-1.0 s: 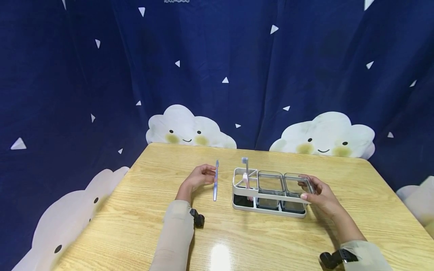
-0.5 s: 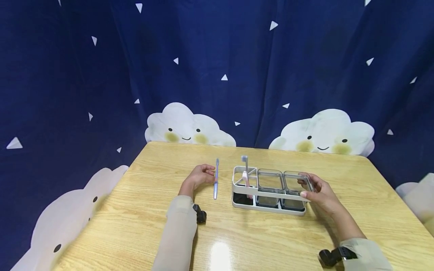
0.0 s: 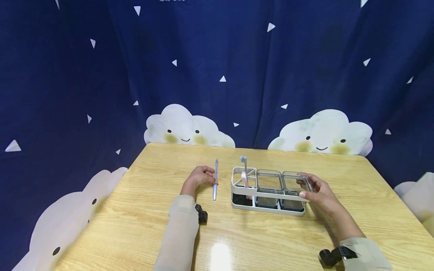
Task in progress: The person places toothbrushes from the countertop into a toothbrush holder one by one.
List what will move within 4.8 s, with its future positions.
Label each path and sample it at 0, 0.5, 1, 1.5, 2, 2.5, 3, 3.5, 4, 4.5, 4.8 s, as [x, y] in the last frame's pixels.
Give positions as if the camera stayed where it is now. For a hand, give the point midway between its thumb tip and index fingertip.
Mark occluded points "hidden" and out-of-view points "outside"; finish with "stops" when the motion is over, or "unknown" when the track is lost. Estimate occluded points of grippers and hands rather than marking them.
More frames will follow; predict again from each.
light blue toothbrush: [216, 179] [215, 179] [214, 179] [213, 178] [213, 173] [214, 167] [220, 167] [229, 165] [234, 164] [241, 168] [242, 170]
left hand: [218, 177] [218, 177] [217, 176] [216, 174] [215, 168] [216, 163] [221, 162] [230, 160] [235, 160] [242, 163] [244, 166]

